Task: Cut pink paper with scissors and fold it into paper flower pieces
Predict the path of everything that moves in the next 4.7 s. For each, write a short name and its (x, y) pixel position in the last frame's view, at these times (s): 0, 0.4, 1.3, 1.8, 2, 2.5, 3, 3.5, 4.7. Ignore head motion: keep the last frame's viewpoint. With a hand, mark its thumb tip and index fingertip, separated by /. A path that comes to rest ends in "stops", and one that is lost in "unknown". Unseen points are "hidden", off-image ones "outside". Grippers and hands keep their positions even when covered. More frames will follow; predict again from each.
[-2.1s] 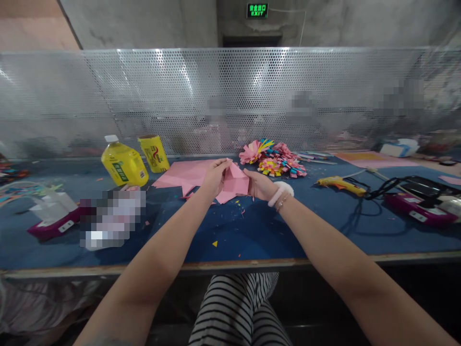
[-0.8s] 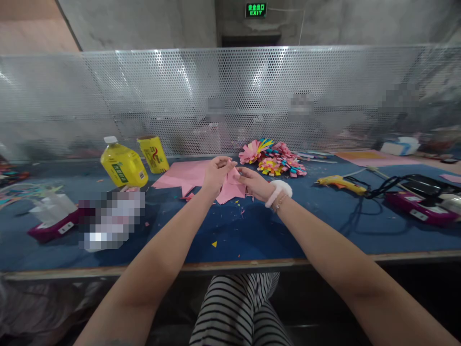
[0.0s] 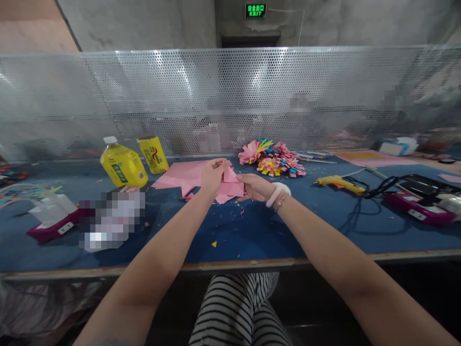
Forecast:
left hand: (230, 161)/(227, 161) (230, 160)/(228, 160) (228, 160)/(227, 158) (227, 160)/(227, 158) (227, 160)/(227, 158) (222, 154)/(230, 162) (230, 159)/(231, 163) (231, 159)/(231, 161) (238, 167)/(236, 170)
right hand: (236, 177)/(233, 180) (234, 181)/(232, 181) (234, 182)/(230, 180) (234, 182)/(231, 181) (233, 183)/(230, 181) (233, 183)/(231, 183) (233, 185)/(230, 182) (233, 182)/(233, 182) (238, 174)/(244, 182)

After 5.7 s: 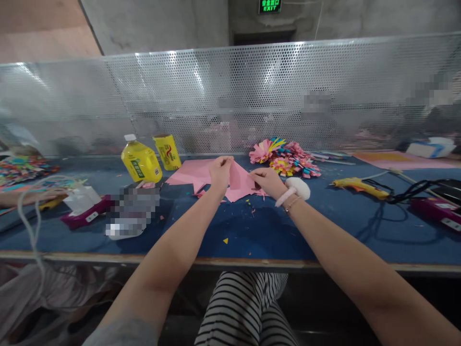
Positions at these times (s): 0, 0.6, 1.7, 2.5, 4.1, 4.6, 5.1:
small folded pink paper: (241, 177) (242, 179) (244, 179) (248, 166) (234, 162) (222, 155) (227, 152)
yellow-handled scissors: hidden hidden hidden (270, 191) (271, 186) (256, 178) (254, 185)
right hand: (250, 175)/(255, 183) (250, 178)/(254, 185) (253, 176)/(255, 182) (257, 170)/(257, 169) (266, 185)/(274, 186) (248, 177)/(254, 179) (242, 185)/(249, 188)

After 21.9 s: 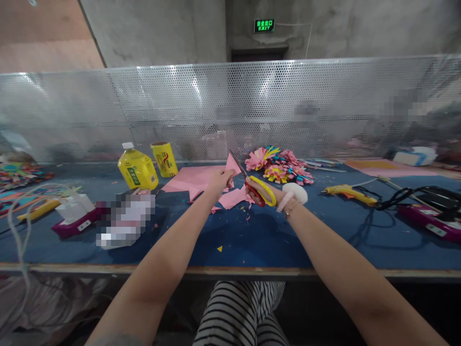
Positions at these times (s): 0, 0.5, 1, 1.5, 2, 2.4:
small folded pink paper: (232, 165) (232, 166) (231, 166) (232, 173) (243, 177) (249, 180)
yellow-handled scissors: (251, 183) (251, 182) (254, 183) (260, 192) (263, 197) (263, 197)
left hand: (235, 172)/(230, 180) (235, 172)/(229, 180) (234, 171)/(229, 179) (235, 177)/(238, 181) (245, 183)/(240, 183) (250, 191)/(251, 181)
right hand: (246, 185)/(246, 191) (244, 179)/(247, 193) (244, 177)/(251, 192) (260, 192)/(268, 193) (245, 183)/(250, 186) (246, 183)/(255, 185)

